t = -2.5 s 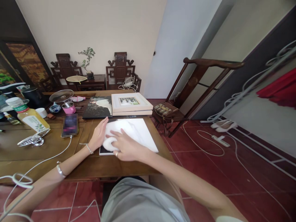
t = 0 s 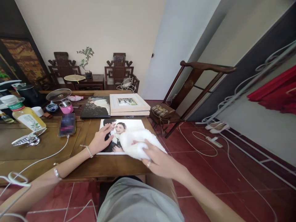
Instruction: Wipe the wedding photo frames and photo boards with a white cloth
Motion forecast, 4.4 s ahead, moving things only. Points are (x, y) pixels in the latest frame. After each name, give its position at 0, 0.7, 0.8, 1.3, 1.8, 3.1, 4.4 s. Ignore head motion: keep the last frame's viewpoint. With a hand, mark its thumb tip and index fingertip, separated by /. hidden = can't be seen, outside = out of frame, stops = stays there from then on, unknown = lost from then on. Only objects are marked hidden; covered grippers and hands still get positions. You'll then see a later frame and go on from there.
white fluffy cloth: (140, 142) (136, 124) (138, 128) (142, 144) (138, 126) (141, 153) (134, 125)
right hand: (142, 153)/(138, 153) (138, 126)/(136, 127) (140, 133)/(138, 134) (149, 158)/(144, 158) (139, 131)/(136, 131) (145, 169)/(138, 169) (133, 129)/(131, 129)

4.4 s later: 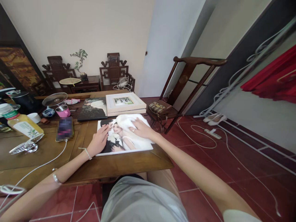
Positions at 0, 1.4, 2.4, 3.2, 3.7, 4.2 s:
white fluffy cloth: (131, 124) (134, 145) (131, 145) (118, 129) (132, 142) hidden
left hand: (107, 134)/(111, 127) (107, 134)/(111, 127) (107, 134)/(111, 127) (102, 126)/(105, 122) (111, 135)/(113, 128) (111, 136)/(115, 131)
right hand: (130, 128)/(128, 129) (132, 164)/(128, 165) (126, 162)/(125, 161) (112, 143)/(110, 142) (134, 156)/(133, 156) unknown

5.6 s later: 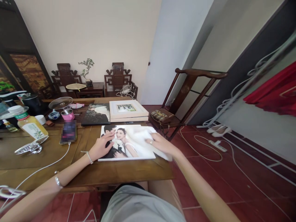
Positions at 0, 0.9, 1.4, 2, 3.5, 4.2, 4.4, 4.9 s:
white fluffy cloth: (146, 139) (144, 148) (137, 130) (144, 146) (133, 134) (127, 128) (127, 128) (138, 160)
right hand: (146, 139)/(145, 142) (149, 160)/(147, 160) (138, 130)/(136, 131) (142, 152)/(140, 153) (129, 143)/(129, 143) (124, 135)/(120, 135) (123, 134)/(121, 135) (139, 179)/(135, 180)

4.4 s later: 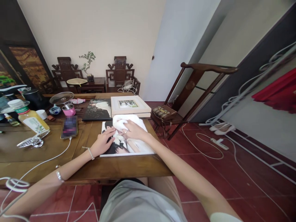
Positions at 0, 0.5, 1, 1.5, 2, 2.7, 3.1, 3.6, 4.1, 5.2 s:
white fluffy cloth: (128, 124) (138, 156) (129, 129) (131, 145) (129, 125) (138, 126) (144, 133) (144, 141) (137, 130) (138, 137)
left hand: (115, 138)/(118, 131) (115, 138)/(118, 131) (112, 132)/(115, 126) (114, 136)/(115, 127) (115, 140)/(118, 132) (115, 140)/(119, 133) (115, 140)/(118, 134) (115, 140)/(118, 135) (115, 139)/(118, 133) (113, 136)/(115, 128)
right hand: (124, 130)/(121, 131) (139, 174)/(136, 176) (125, 136)/(123, 137) (136, 156)/(132, 155) (126, 123)/(125, 126) (136, 123)/(135, 125) (144, 141)/(142, 143) (145, 149)/(144, 150) (139, 139)/(137, 141) (138, 152)/(139, 156)

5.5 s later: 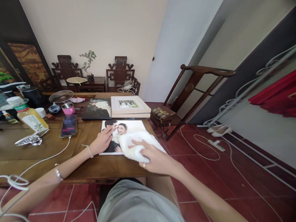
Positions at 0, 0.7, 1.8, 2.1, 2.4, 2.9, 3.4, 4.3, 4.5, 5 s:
white fluffy cloth: (139, 145) (138, 140) (137, 152) (132, 130) (128, 126) (135, 153) (134, 128) (137, 124) (143, 132) (142, 137)
left hand: (112, 136)/(116, 129) (111, 136)/(116, 129) (111, 136)/(116, 129) (111, 136)/(115, 129) (111, 132)/(113, 123) (112, 131)/(112, 124) (114, 137)/(116, 129) (114, 137)/(116, 131) (115, 137)/(116, 131) (116, 138)/(115, 127)
right hand: (143, 161)/(142, 164) (138, 156)/(137, 159) (139, 171)/(130, 170) (130, 143)/(124, 141) (124, 137)/(118, 135) (140, 172)/(132, 175) (133, 131)/(130, 132) (137, 126)/(134, 126) (146, 143)/(139, 143) (144, 151)/(139, 151)

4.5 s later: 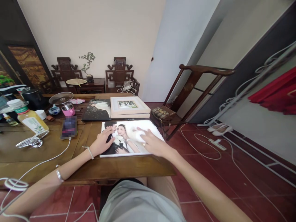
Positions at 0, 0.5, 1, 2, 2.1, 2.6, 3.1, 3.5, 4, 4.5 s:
white fluffy cloth: (142, 133) (142, 138) (141, 130) (140, 129) (142, 132) (141, 143) (140, 126) (147, 154) (136, 128) (138, 143)
right hand: (146, 144)/(139, 144) (144, 151)/(139, 152) (143, 140)/(138, 140) (139, 135)/(134, 134) (141, 142)/(137, 142) (143, 158)/(138, 158) (139, 132)/(136, 131) (153, 172)/(148, 175) (136, 135)/(133, 135) (136, 158)/(132, 158)

